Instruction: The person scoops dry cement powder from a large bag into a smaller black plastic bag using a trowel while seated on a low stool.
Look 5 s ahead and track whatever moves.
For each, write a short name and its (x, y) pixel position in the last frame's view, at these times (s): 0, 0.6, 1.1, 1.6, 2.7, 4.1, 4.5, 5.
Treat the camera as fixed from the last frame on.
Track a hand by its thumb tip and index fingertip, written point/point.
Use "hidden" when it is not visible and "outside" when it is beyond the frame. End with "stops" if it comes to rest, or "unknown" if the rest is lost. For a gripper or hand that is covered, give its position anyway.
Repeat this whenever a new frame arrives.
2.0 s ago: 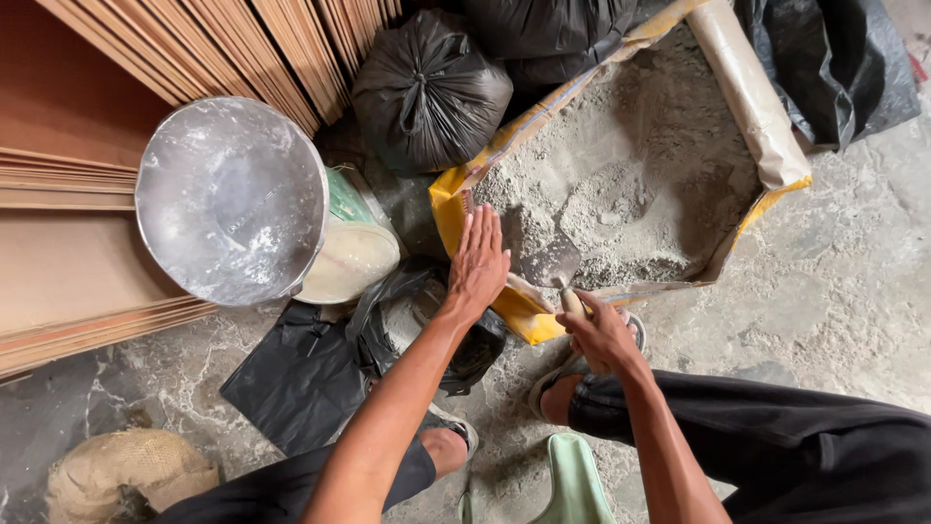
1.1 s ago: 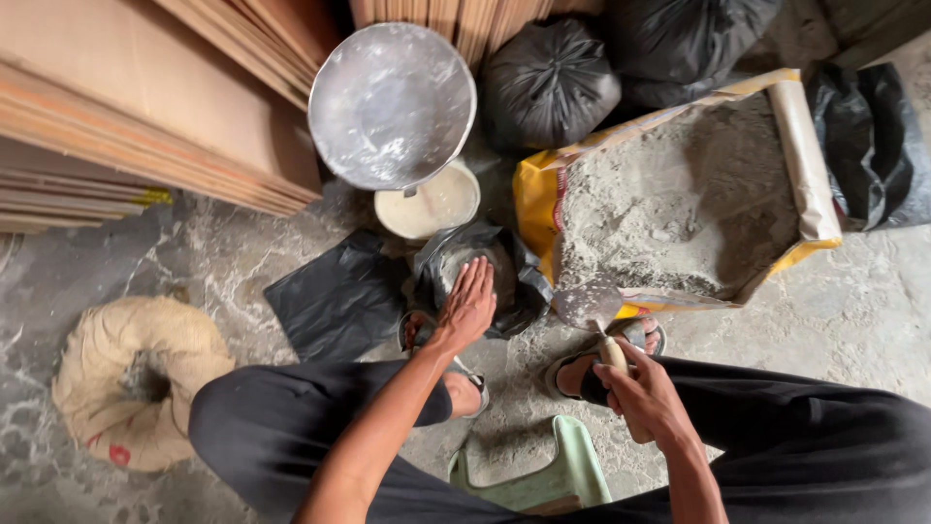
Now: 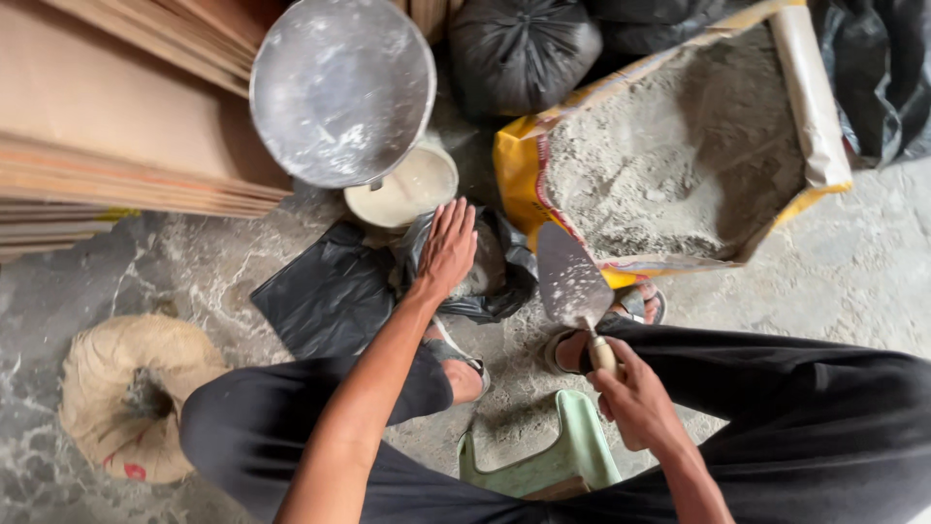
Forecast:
metal trowel with wooden handle: (577, 298) (624, 257) (602, 246) (644, 247) (485, 280) (491, 272) (502, 291) (477, 291)
left hand: (474, 232)/(471, 207) (575, 226)/(569, 187) (568, 228)/(566, 190) (580, 246)/(576, 216) (427, 290)/(420, 261) (448, 288)/(443, 260) (450, 292)/(445, 264) (442, 300)/(437, 269)
right hand: (593, 376)/(593, 342) (624, 307)/(644, 283) (597, 285)/(607, 272) (637, 298)/(650, 283) (506, 334)/(499, 303) (519, 331)/(510, 292) (535, 350)/(523, 315) (503, 348)/(496, 316)

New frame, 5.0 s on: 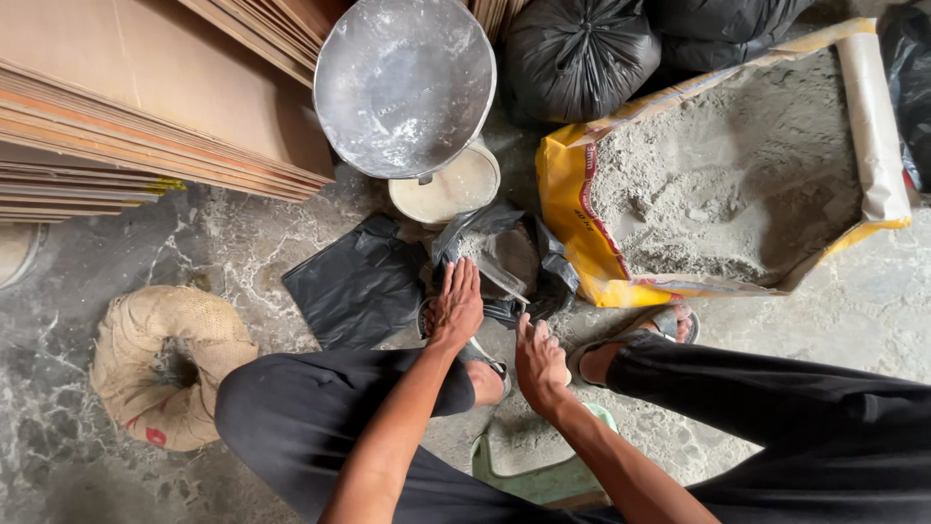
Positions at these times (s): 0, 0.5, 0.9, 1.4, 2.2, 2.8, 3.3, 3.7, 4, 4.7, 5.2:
metal trowel with wooden handle: (512, 291) (544, 305) (694, 277) (663, 190) (653, 217) (694, 255) (569, 307) (523, 288) (527, 277) (518, 290) (535, 278)
left hand: (477, 297)/(474, 266) (500, 264)/(504, 233) (593, 194)/(599, 162) (600, 198)/(595, 159) (608, 194)/(600, 159) (569, 264)/(558, 229) (475, 283)/(466, 262) (463, 285)/(457, 258) (464, 283)/(459, 256) (470, 288)/(466, 263) (471, 296)/(467, 269)
right hand: (533, 351)/(528, 318) (564, 386)/(564, 340) (683, 353)/(693, 325) (644, 248)/(655, 227) (640, 262)/(647, 247) (686, 324)/(679, 304) (594, 383)/(595, 344) (531, 341)/(535, 309) (546, 341)/(538, 305) (541, 351)/(532, 318) (554, 338)/(544, 298)

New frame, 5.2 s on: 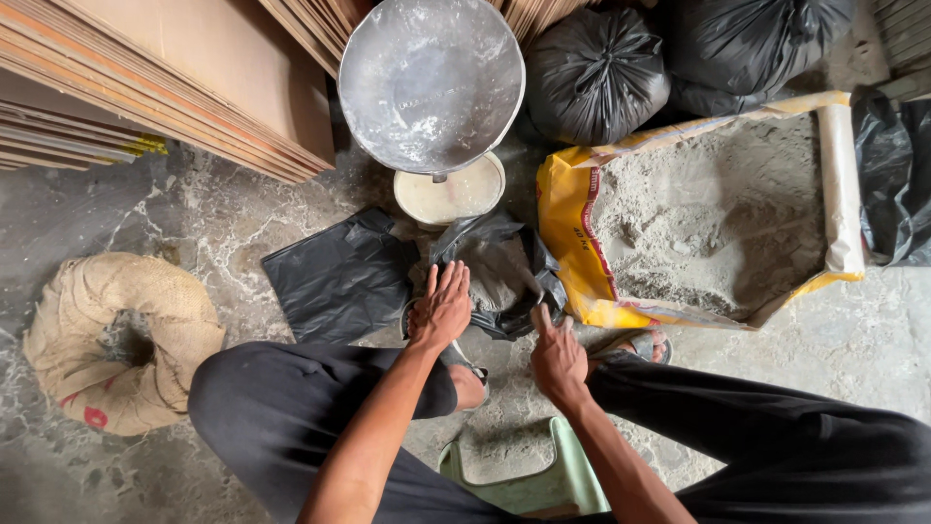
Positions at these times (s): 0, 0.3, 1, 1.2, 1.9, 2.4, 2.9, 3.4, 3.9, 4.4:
metal trowel with wooden handle: (535, 285) (529, 283) (515, 301) (510, 303) (628, 324) (693, 326) (632, 278) (670, 281) (687, 318) (551, 318)
left hand: (467, 297)/(466, 270) (470, 299)/(468, 271) (469, 300)/(469, 272) (466, 304)/(469, 276) (548, 255)/(556, 224) (618, 261)/(627, 233) (604, 266)/(613, 236) (614, 279)/(623, 249) (569, 301)/(576, 267) (473, 295)/(469, 271)
right hand: (549, 346)/(541, 306) (545, 339)/(541, 307) (519, 365)/(522, 329) (512, 362)/(514, 333) (639, 404)/(638, 371) (694, 391)/(688, 377) (623, 316)/(634, 302) (657, 325)/(667, 313) (684, 384)/(682, 367) (565, 381)/(567, 356)

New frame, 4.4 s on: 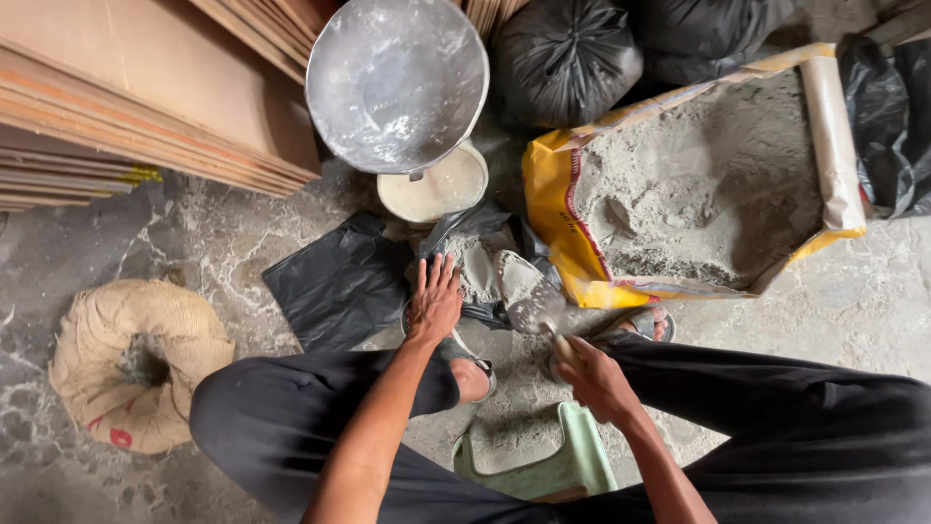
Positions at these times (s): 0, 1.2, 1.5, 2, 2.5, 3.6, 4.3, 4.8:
metal trowel with wooden handle: (537, 307) (528, 297) (607, 295) (676, 215) (652, 167) (676, 219) (649, 223) (668, 237)
left hand: (463, 291)/(457, 267) (469, 268)/(468, 240) (527, 232)/(527, 200) (602, 188)/(610, 165) (589, 183)/(593, 148) (589, 217)/(597, 184) (588, 221)/(595, 187) (590, 225)/(599, 192)
right hand: (555, 369)/(557, 344) (548, 370)/(552, 329) (612, 375)/(627, 344) (657, 276)/(670, 250) (645, 225)/(650, 201) (661, 274)/(670, 257) (639, 287)/(640, 250) (642, 302)/(662, 278)

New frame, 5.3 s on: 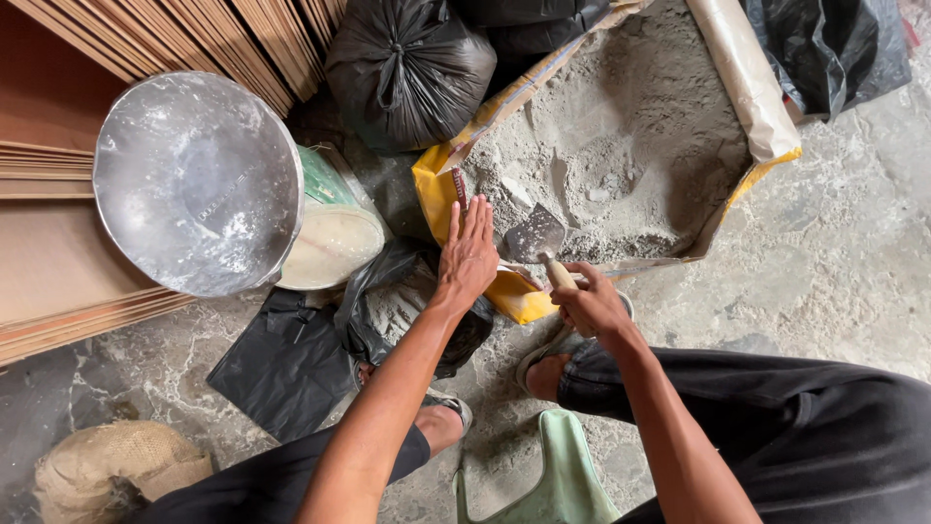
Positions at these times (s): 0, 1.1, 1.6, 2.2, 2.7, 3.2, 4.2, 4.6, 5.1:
metal trowel with wooden handle: (537, 240) (540, 327) (428, 378) (404, 363) (434, 363) (507, 368) (557, 254) (562, 262) (596, 308)
left hand: (492, 247)/(488, 206) (455, 339)/(439, 304) (401, 373)/(381, 351) (402, 372)/(382, 352) (398, 373)/(381, 350) (401, 320)/(382, 289) (502, 261)/(501, 225) (512, 266)/(503, 225) (505, 333)/(490, 292)
right hand: (558, 301)/(560, 273) (578, 434)/(574, 380) (468, 443)/(461, 405) (441, 427)/(434, 388) (467, 429)/(463, 388) (556, 468)/(551, 412) (564, 309)/(574, 285) (568, 325)/(580, 296) (607, 389)/(624, 347)

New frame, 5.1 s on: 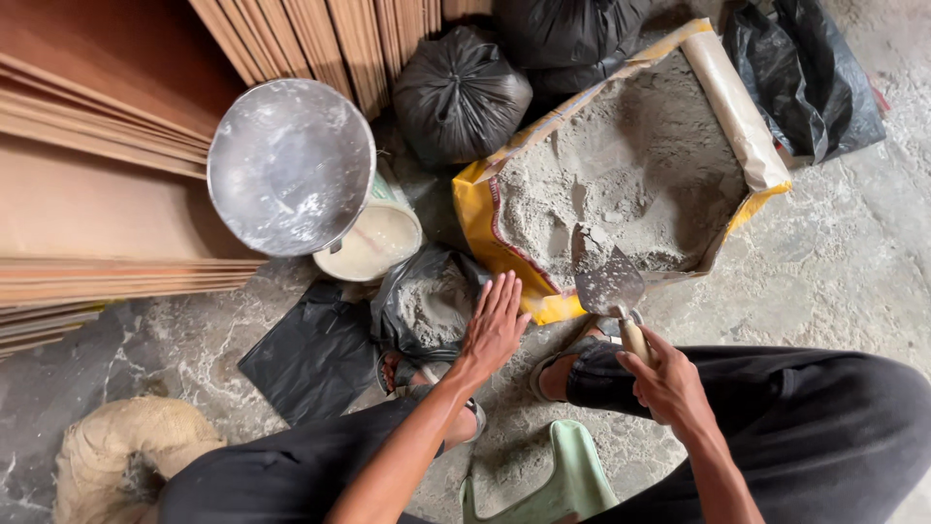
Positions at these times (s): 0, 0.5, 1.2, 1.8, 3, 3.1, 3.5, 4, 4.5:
metal trowel with wooden handle: (612, 288) (519, 335) (467, 321) (478, 320) (472, 344) (486, 346) (600, 304) (610, 272) (574, 265)
left hand: (530, 315)/(519, 279) (432, 343)/(414, 318) (416, 354)/(407, 327) (424, 359)/(415, 330) (416, 335)/(414, 308) (420, 321)/(418, 297) (512, 252)/(514, 226) (541, 274)/(537, 244) (539, 278)/(530, 245)
right hand: (621, 356)/(637, 326) (550, 409)/(559, 369) (488, 392)/(486, 347) (502, 387)/(499, 349) (507, 424)/(501, 372) (528, 434)/(520, 379) (622, 376)/(619, 350) (613, 320)/(618, 311) (572, 307)/(582, 292)

